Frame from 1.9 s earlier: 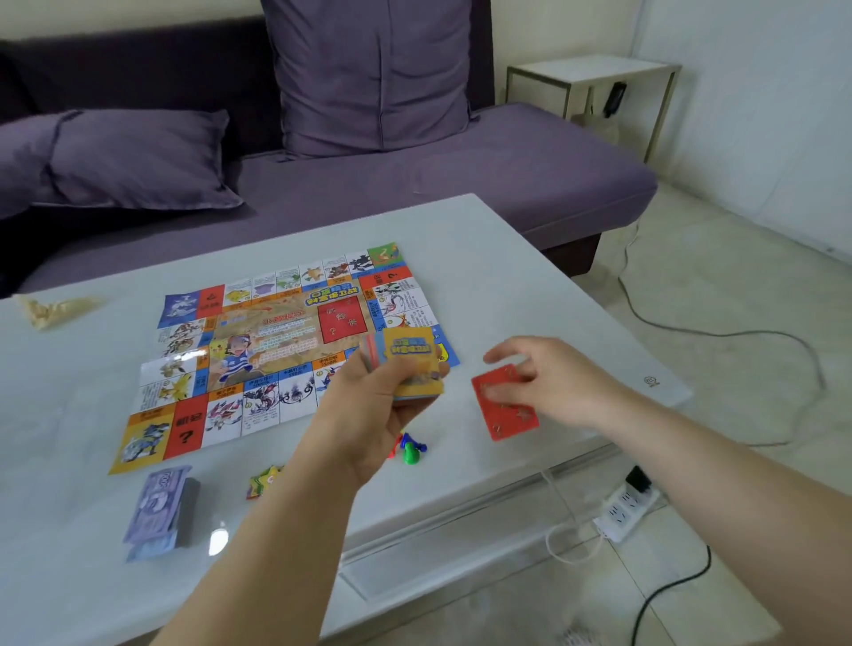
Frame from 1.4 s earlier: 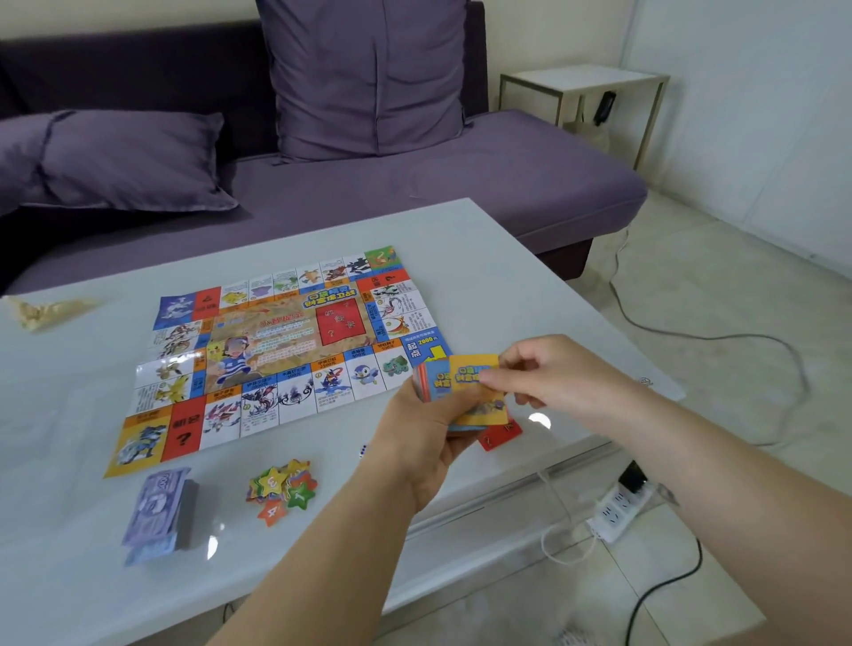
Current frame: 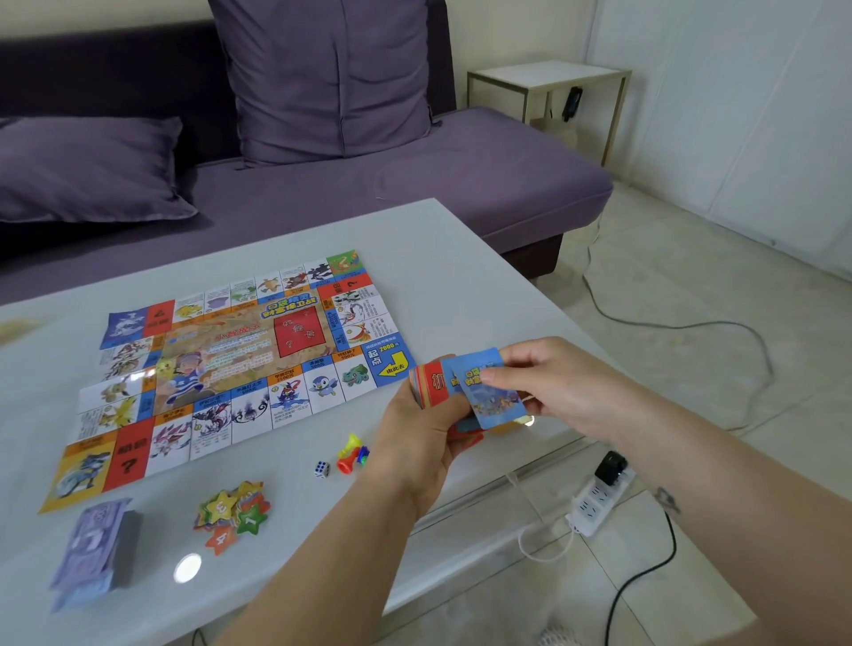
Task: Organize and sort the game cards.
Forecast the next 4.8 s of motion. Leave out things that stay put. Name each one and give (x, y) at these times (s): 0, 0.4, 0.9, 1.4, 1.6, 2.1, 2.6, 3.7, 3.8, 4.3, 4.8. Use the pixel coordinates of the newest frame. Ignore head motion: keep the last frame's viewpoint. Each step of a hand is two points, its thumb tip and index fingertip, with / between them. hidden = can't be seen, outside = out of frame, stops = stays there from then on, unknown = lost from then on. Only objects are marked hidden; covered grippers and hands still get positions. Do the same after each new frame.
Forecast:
deck of mixed game cards: (439, 389) (435, 393) (429, 398) (360, 381) (377, 393) (427, 391) (436, 395) (344, 400) (348, 402) (410, 404) (413, 402)
blue game card: (486, 388) (554, 372) (556, 380) (557, 387) (557, 387) hidden hidden hidden hidden hidden hidden
red game card: (437, 382) (438, 390) (459, 392) (441, 421) (455, 440) (455, 440) (455, 440) hidden hidden hidden hidden
blue game card: hidden hidden hidden (366, 380) (392, 390) (475, 378) (550, 393) stops
red game card: hidden hidden hidden hidden hidden (434, 384) (449, 392) (432, 423) (436, 427) (455, 444) (455, 444)
yellow game card: hidden hidden hidden hidden hidden hidden hidden (351, 398) (356, 398) (452, 393) (493, 372)
left hand: (478, 389)/(473, 367) (442, 382)/(451, 366) (457, 387)/(452, 363) (372, 374)/(366, 350) (400, 384)/(388, 359) (456, 384)/(451, 356) (451, 387)/(443, 364) (353, 396)/(362, 369) (359, 394)/(367, 365) (437, 399)/(443, 375) (429, 371)/(432, 364)
right hand: (476, 374)/(471, 383) (551, 366)/(570, 378) (450, 363)/(465, 377) (431, 401)/(440, 381) (433, 374)/(446, 365) (471, 363)/(471, 373) (538, 357)/(547, 329) (428, 397)/(432, 384) (430, 396)/(437, 377) (440, 376)/(465, 394) (488, 349)/(493, 356)

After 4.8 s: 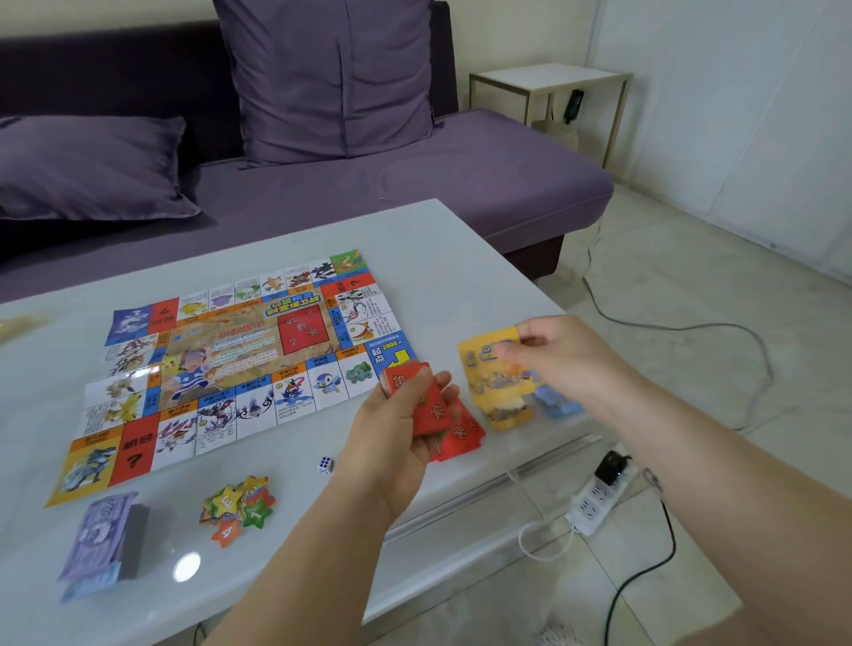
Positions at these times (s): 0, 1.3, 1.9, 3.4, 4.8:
deck of mixed game cards: (417, 398) (383, 399) (417, 398) (403, 386) (354, 396)
red game card: (419, 398) (449, 431) (449, 431) hidden hidden
yellow game card: hidden (394, 398) (509, 383) (505, 417) hidden
red game card: hidden hidden (427, 394) (448, 443) hidden
left hand: (433, 368)/(436, 361) (406, 390)/(399, 366) (430, 386)/(432, 367) (437, 387)/(436, 356) (365, 378)/(364, 365)
right hand: (491, 346)/(496, 354) (417, 353)/(434, 376) (497, 367)/(501, 348) (448, 370)/(445, 364) (437, 384)/(434, 379)

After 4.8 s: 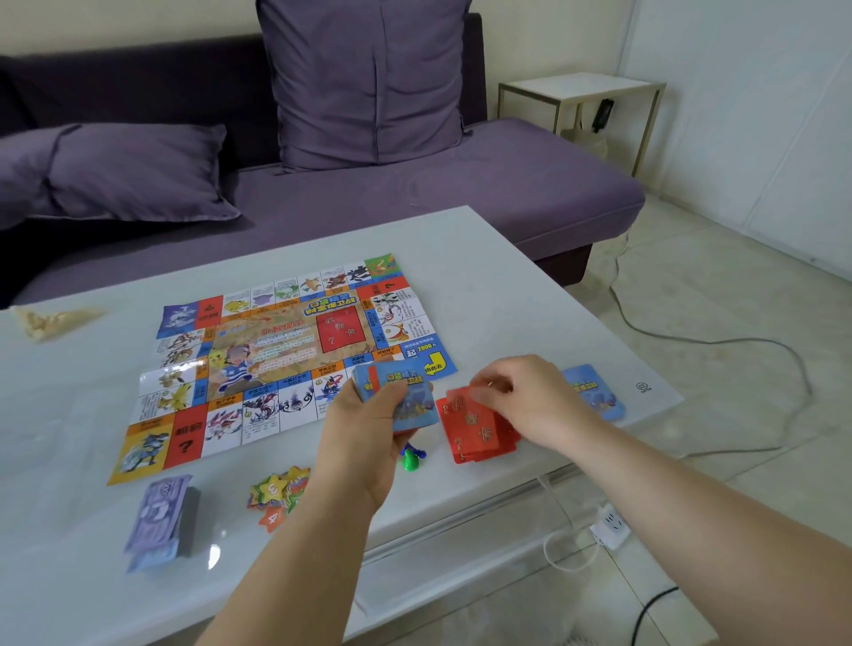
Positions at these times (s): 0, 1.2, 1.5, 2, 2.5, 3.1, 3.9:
deck of mixed game cards: (397, 394) (485, 410) (481, 409) (453, 399) (382, 404) (449, 404) (492, 403)
blue game card: (405, 394) (584, 387) (590, 378) (592, 380) (596, 382) hidden hidden
red game card: hidden (498, 411) (492, 410) (490, 402) (474, 411) (489, 446) hidden
blue game card: hidden hidden hidden hidden (383, 404) (486, 387) hidden
yellow game card: hidden hidden hidden hidden hidden (452, 404) (521, 397)
left hand: (407, 377)/(408, 364) (494, 402)/(500, 375) (489, 398)/(495, 373) (473, 393)/(480, 366) (393, 399)/(403, 375) (463, 392)/(481, 376) (515, 389)/(519, 373)
right hand: (473, 386)/(469, 382) (572, 403)/(567, 361) (582, 392)/(572, 358) (480, 376)/(486, 381) (462, 384)/(465, 378) (469, 370)/(469, 382) (511, 371)/(519, 371)

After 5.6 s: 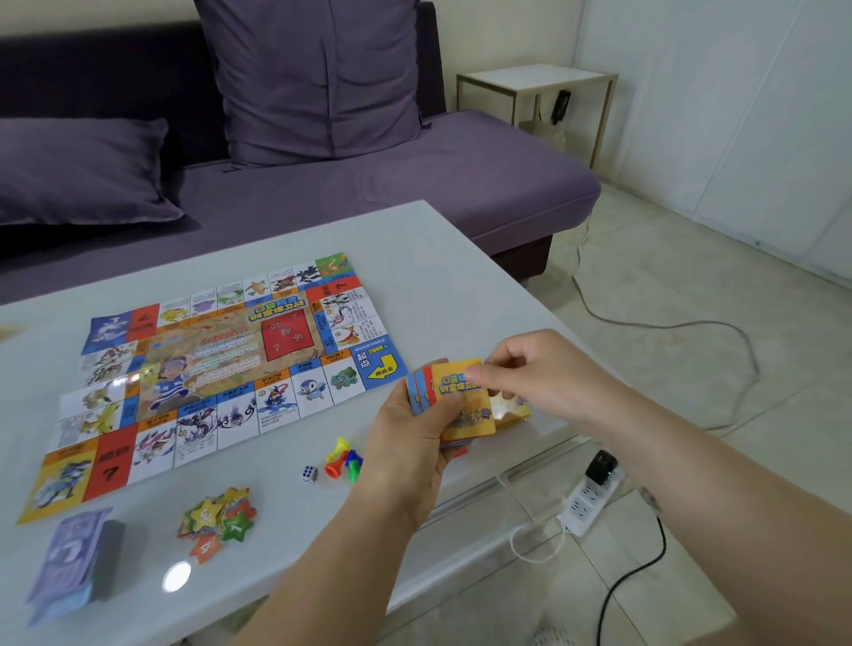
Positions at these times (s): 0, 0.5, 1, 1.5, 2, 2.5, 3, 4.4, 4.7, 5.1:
deck of mixed game cards: (439, 401) (397, 396) (393, 407) (348, 403) (409, 403) (426, 398) (341, 389) (435, 400) (420, 399) (414, 403)
yellow game card: (463, 398) (497, 381) (497, 388) (496, 395) (495, 401) (495, 401) hidden hidden hidden hidden
red game card: hidden (414, 391) (425, 397) (425, 432) hidden hidden hidden hidden hidden hidden
blue game card: hidden hidden hidden (344, 405) (493, 356) (546, 379) (546, 379) hidden hidden hidden
red game card: hidden hidden hidden hidden (418, 400) (441, 394) (428, 407) hidden (449, 441) hidden
yellow game card: hidden hidden hidden hidden hidden hidden hidden (465, 400) (504, 377) (490, 407)
left hand: (464, 391)/(458, 363) (407, 382)/(407, 364) (411, 387)/(414, 365) (357, 389)/(360, 373) (417, 391)/(429, 364) (438, 384)/(434, 358) (347, 376)/(356, 357) (461, 392)/(464, 375) (425, 386)/(433, 361) (440, 384)/(438, 369)
right hand: (458, 368)/(476, 382) (496, 354)/(487, 350) (414, 371)/(418, 372) (402, 366)/(411, 361) (488, 344)/(488, 348) (498, 335)/(504, 327) (419, 389)/(417, 375) (456, 372)/(471, 381) (497, 348)/(491, 345) (434, 359)/(450, 378)

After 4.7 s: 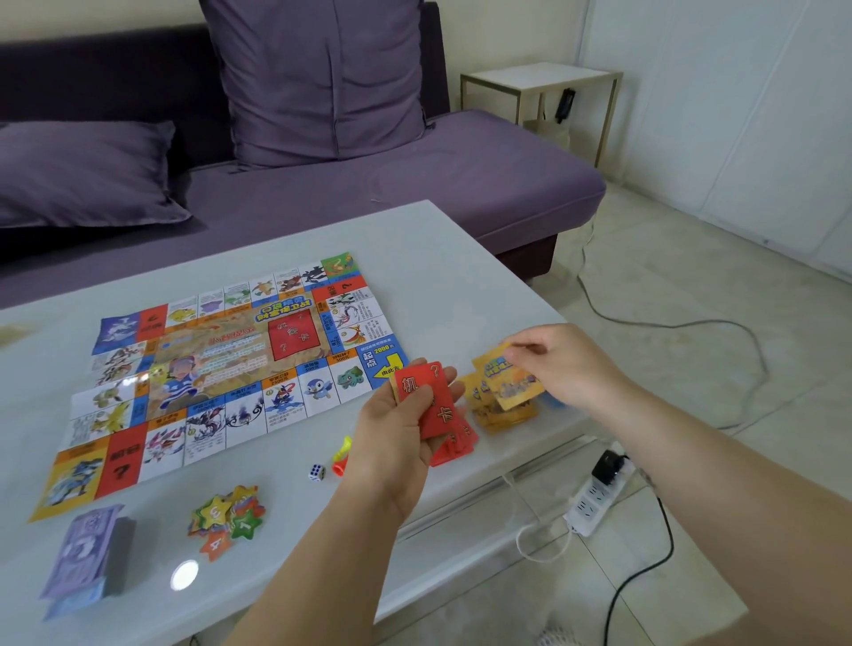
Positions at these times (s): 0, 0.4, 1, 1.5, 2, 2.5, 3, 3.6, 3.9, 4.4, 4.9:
deck of mixed game cards: (426, 398) (420, 402) (372, 407) (385, 397) (407, 396) (409, 402) (388, 401) (436, 401) (395, 402) (381, 396) (416, 397)
yellow game card: (510, 376) (496, 406) (496, 406) (496, 406) (496, 406) (496, 406) (496, 406) (496, 406) hidden hidden hidden
red game card: (427, 398) (441, 399) (433, 436) (433, 436) hidden hidden hidden hidden hidden hidden hidden
blue game card: hidden hidden (383, 409) (435, 369) (556, 372) (556, 372) (556, 372) hidden hidden hidden hidden
red game card: hidden hidden hidden (388, 397) (415, 392) (466, 379) (439, 443) hidden hidden hidden hidden
blue game card: hidden hidden hidden hidden hidden (408, 403) (407, 400) (554, 377) (554, 377) (554, 377) hidden
red game card: hidden hidden hidden hidden hidden hidden (368, 394) (453, 397) (450, 391) (437, 445) (437, 445)
yellow game card: hidden hidden hidden hidden hidden hidden hidden (411, 394) (394, 403) (406, 390) (499, 406)
left hand: (431, 385)/(439, 360) (446, 383)/(443, 368) (382, 391)/(383, 376) (394, 377)/(406, 357) (421, 374)/(416, 361) (415, 384)/(422, 364) (413, 388)/(414, 366) (454, 393)/(448, 366) (403, 381)/(408, 358) (396, 372)/(408, 354) (428, 379)/(432, 363)
right hand: (502, 347)/(497, 344) (440, 358)/(455, 377) (403, 364)/(414, 375) (438, 353)/(437, 367) (556, 347)/(562, 318) (471, 353)/(468, 352) (405, 382)/(424, 396) (539, 333)/(551, 315) (447, 363)/(447, 364) (404, 374)/(418, 381) (484, 358)/(497, 343)

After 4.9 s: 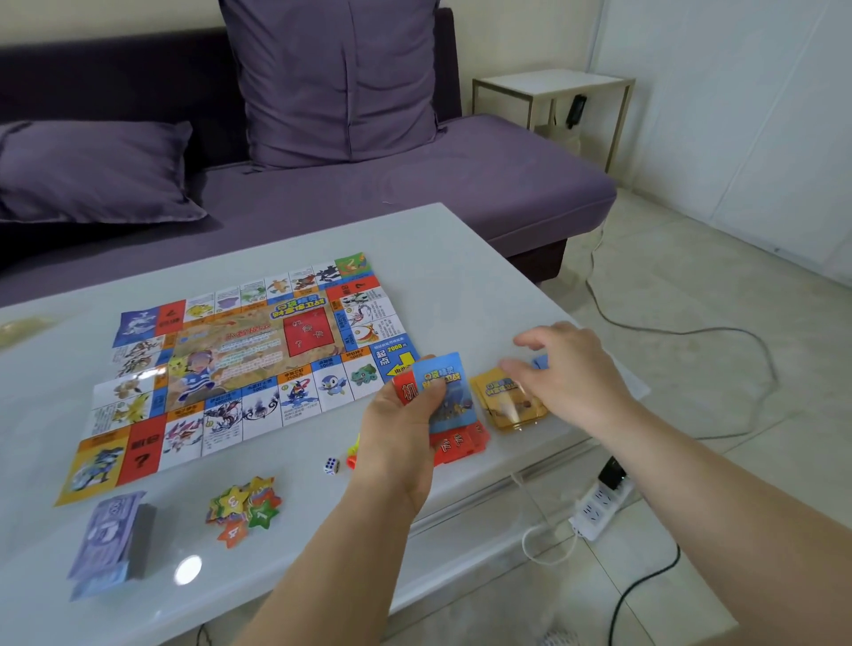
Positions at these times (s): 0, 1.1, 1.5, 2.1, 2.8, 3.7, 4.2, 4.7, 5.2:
deck of mixed game cards: (431, 394) (433, 397) (386, 401) (367, 398) (341, 394) (415, 388) hidden hidden hidden
blue game card: (446, 392) (542, 379) (578, 374) stops
red game card: hidden (473, 384) (434, 403) (430, 388) (440, 411) (447, 435) hidden hidden hidden
yellow game card: hidden hidden hidden (360, 386) (347, 393) (509, 391) (499, 401) (516, 387) (516, 387)
left hand: (444, 377)/(448, 361) (451, 388)/(469, 365) (424, 388)/(431, 372) (392, 379)/(392, 373) (336, 376)/(339, 364) (408, 370)/(418, 364) (438, 396)/(441, 385) (349, 400)/(357, 380) (43, 550)/(51, 520)
right hand: (498, 358)/(511, 343) (467, 365)/(481, 368) (429, 379)/(425, 381) (430, 365)/(424, 371) (438, 382)/(434, 373) (503, 374)/(507, 353) (488, 378)/(484, 366) (383, 404)/(376, 406) (87, 521)/(126, 476)

